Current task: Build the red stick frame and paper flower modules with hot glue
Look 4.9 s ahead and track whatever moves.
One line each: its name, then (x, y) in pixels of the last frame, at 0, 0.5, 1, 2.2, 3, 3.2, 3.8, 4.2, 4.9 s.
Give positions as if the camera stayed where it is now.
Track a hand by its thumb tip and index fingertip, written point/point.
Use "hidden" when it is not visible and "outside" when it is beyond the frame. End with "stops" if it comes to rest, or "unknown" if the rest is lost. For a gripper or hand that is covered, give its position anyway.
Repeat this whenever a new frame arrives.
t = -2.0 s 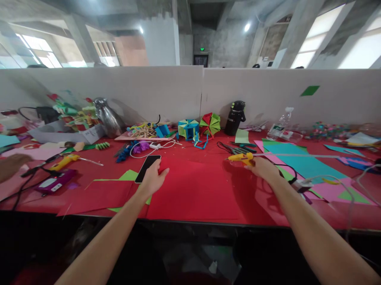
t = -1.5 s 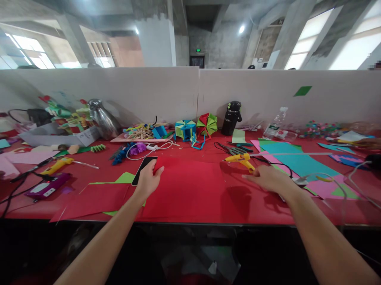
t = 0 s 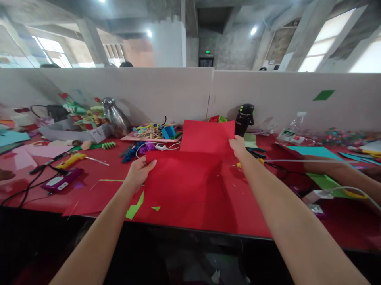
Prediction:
red paper sheet: (182, 182) (190, 180) (197, 175) (206, 170) (212, 168) (214, 169) (200, 152) (192, 145) (214, 161)
red paper sheet: (212, 141) (205, 141) (214, 155) stops
left hand: (160, 161)/(158, 158) (171, 161)/(164, 166) (171, 157)/(171, 154) (199, 166)/(192, 154) (202, 167)/(195, 156) (199, 164)/(194, 157) (192, 159)/(188, 151) (187, 156)/(180, 151) (205, 175)/(215, 165)

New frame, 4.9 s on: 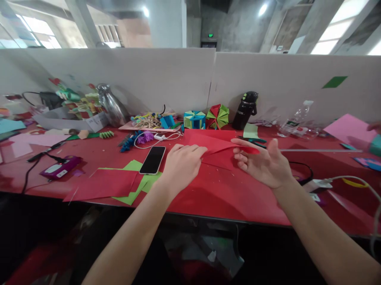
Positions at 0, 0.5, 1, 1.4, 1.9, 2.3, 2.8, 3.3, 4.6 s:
red paper sheet: (211, 148) (215, 130) (217, 182) (216, 191) (216, 189) (213, 189) (192, 189) (190, 190) (189, 190)
left hand: (202, 163)/(212, 153) (210, 148)/(210, 137) (210, 167)/(205, 157) (208, 173)/(205, 160) (207, 169)/(204, 161) (205, 170)/(201, 161) (188, 172)/(187, 164) stops
right hand: (266, 137)/(235, 140) (255, 136)/(256, 116) (226, 153)/(227, 144) (231, 153)/(231, 148) (235, 148)/(237, 145) (242, 142)/(245, 143) (231, 145)/(233, 148) (231, 154)/(227, 150) (236, 151)/(235, 150)

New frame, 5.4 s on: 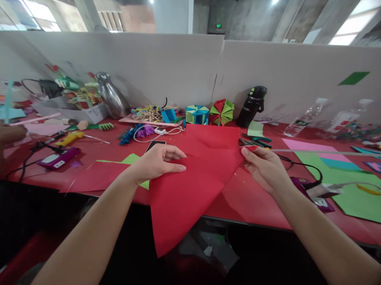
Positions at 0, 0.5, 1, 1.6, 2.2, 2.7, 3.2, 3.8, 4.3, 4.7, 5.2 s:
right hand: (243, 149)/(244, 149) (243, 149)/(243, 151) (245, 151)/(247, 150) (250, 147)/(248, 147) (249, 149)/(251, 147) (251, 146)/(253, 148) (251, 146)/(254, 146) (253, 146)/(252, 144) (260, 144)/(262, 144) (259, 146)/(264, 144) (261, 145)/(266, 144)

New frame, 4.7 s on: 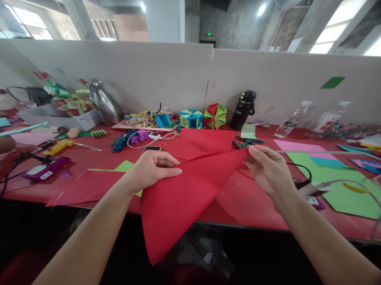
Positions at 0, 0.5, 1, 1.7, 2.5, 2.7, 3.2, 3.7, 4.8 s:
red paper sheet: (182, 194) (181, 194) (180, 190) (182, 192) (182, 189) (183, 189) (184, 190) (185, 192) (194, 208)
left hand: (183, 171)/(179, 167) (183, 169)/(180, 168) (181, 168)/(177, 161) (182, 165)/(177, 166) (183, 166)/(178, 160) (183, 164)/(179, 161) (184, 165)/(180, 163) (185, 166)/(182, 166) (190, 177)/(189, 179)
right hand: (251, 149)/(254, 148) (252, 149)/(257, 147) (252, 150)/(257, 147) (251, 150)/(255, 147) (249, 150)/(252, 145) (250, 150)/(253, 146) (251, 150)/(254, 146) (251, 150)/(253, 146) (240, 150)/(240, 151)

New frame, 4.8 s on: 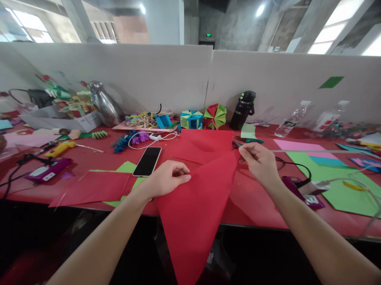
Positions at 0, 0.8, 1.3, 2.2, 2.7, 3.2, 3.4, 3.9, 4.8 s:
red paper sheet: (195, 207) (206, 222) stops
left hand: (191, 177)/(190, 179) (192, 191)/(203, 182) (204, 191)/(205, 192) (216, 199)/(217, 181) (216, 201)/(219, 182) (217, 201)/(218, 184) (217, 200)/(219, 183) (217, 200)/(217, 180) (217, 200)/(218, 180)
right hand: (240, 149)/(240, 151) (220, 161)/(220, 164) (220, 161)/(219, 161) (224, 192)/(217, 169) (222, 218)/(216, 176) (213, 188)/(211, 166) (214, 177)/(210, 162) (218, 170)/(212, 158) (233, 217)/(221, 174)

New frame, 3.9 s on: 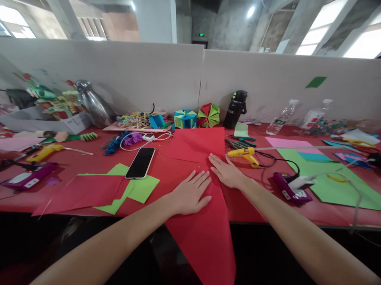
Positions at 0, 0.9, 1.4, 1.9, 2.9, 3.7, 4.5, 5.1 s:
red paper sheet: (202, 223) (204, 223) (204, 222) (210, 211) (208, 204) (210, 198) (206, 187) (203, 189)
left hand: (212, 199)/(212, 180) (212, 200)/(213, 179) (212, 199)/(213, 179) (200, 180)/(196, 164) (179, 173)/(174, 179) (165, 168)/(158, 174) (178, 147)/(177, 143) (179, 149)/(175, 152)
right hand: (213, 169)/(207, 158) (228, 215)/(215, 174) (225, 194)/(221, 175) (211, 180)/(216, 183) (218, 178)/(226, 183) (231, 169)/(236, 174) (212, 177)/(207, 173) (213, 173)/(225, 176)

